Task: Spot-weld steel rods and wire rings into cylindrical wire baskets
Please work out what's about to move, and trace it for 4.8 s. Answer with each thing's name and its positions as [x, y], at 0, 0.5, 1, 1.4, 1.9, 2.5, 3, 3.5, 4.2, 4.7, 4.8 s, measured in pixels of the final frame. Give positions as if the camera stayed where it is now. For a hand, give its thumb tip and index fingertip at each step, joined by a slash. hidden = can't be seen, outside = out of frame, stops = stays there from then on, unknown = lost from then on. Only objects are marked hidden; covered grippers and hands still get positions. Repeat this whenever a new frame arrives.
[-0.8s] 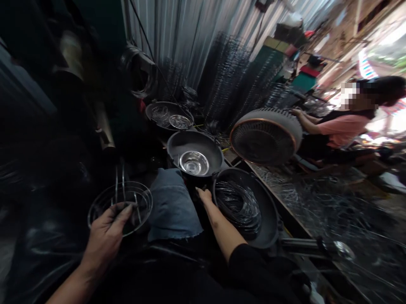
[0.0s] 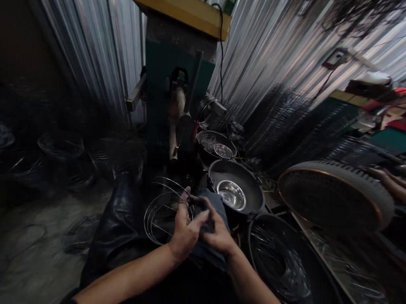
cylindrical wire basket: [167, 213] [176, 221] [176, 220] [176, 218] [174, 214] [173, 213] [174, 212] [178, 201] [180, 198] stops
left hand: [205, 211]/[189, 188] [157, 196]/[153, 180] [160, 194]/[160, 184] [169, 193]/[169, 184] [163, 190]/[168, 180] [163, 187]/[168, 180] [167, 162]/[167, 163] [170, 152]/[170, 156] stops
right hand: [197, 227]/[201, 198] [200, 214]/[197, 195] [200, 208]/[196, 197] [193, 195]/[194, 188] [190, 187]/[188, 185] [190, 185]/[186, 184] [186, 164]/[185, 163] [187, 155]/[186, 156] stops

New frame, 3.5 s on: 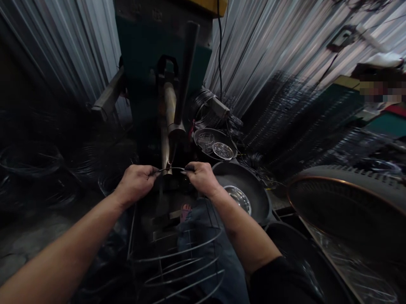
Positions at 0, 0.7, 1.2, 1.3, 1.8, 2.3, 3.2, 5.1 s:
cylindrical wire basket: [176, 241] [177, 235] [178, 235] [179, 234] [178, 229] [176, 229] [171, 232] hidden
right hand: [183, 171]/[182, 172] [185, 168]/[181, 169] [185, 168]/[181, 169] [185, 168]/[181, 169] [183, 168]/[182, 168] [184, 168]/[182, 168] [181, 170]/[186, 171] [234, 196]/[235, 194]

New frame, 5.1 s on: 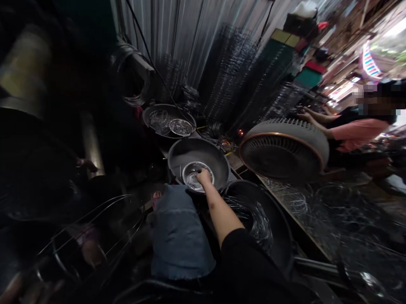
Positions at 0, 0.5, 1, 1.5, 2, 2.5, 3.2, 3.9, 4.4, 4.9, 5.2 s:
cylindrical wire basket: hidden hidden hidden [57, 241] [61, 232] [46, 229] [28, 213] [24, 214] [25, 217] [16, 209] [25, 210]
short steel rod: hidden hidden [193, 196] [186, 203] [102, 208] [85, 201] [70, 178] [68, 175] [77, 176] [71, 169] [77, 169]
right hand: [194, 175]/[195, 172] [196, 172]/[197, 171] [195, 213]/[191, 208] [184, 205]/[183, 205] [94, 209]/[104, 206] [81, 205]/[95, 205] [67, 183]/[83, 186] [66, 178]/[80, 181] [85, 177]/[93, 177] [99, 164]/[89, 164] [100, 161]/[91, 164]

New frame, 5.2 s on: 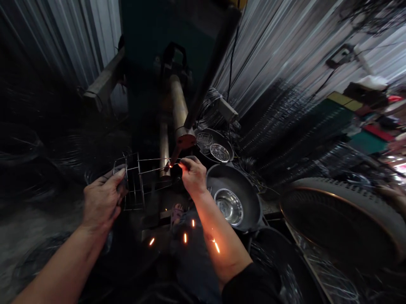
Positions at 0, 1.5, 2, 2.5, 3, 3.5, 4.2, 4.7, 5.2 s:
cylindrical wire basket: [140, 180] hidden [152, 211] [139, 214] [146, 238] [137, 254] [163, 217] [157, 194] [155, 181]
short steel rod: hidden hidden hidden [235, 216] [191, 224] [144, 244] [177, 212] [174, 190] [171, 175]
right hand: [183, 163]/[177, 163] [222, 201]/[224, 202] [220, 211]/[221, 210] [233, 208]/[236, 210] [199, 227]/[197, 222] [146, 248]/[150, 238] [178, 214]/[176, 214] [174, 193]/[173, 195] [171, 179]/[173, 180]

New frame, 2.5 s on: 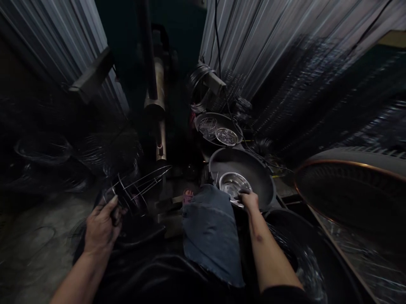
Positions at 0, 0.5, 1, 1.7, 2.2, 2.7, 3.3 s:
cylindrical wire basket: [134, 193] [140, 212] [135, 224] [152, 194] [145, 174] [143, 163] [142, 162]
short steel rod: [239, 197] [181, 201] [133, 214] [163, 189] [159, 170] [156, 156] [157, 152]
left hand: [122, 196]/[117, 206] [125, 211]/[119, 226] [130, 230]/[127, 208] [150, 197]/[152, 184] [149, 178]/[152, 167] [147, 165]/[151, 157] [149, 160]/[149, 160]
right hand: [236, 189]/[239, 191] [186, 202]/[188, 199] [132, 216]/[141, 211] [161, 189]/[164, 191] [157, 172]/[161, 175] [154, 160]/[160, 162] [157, 153]/[160, 155]

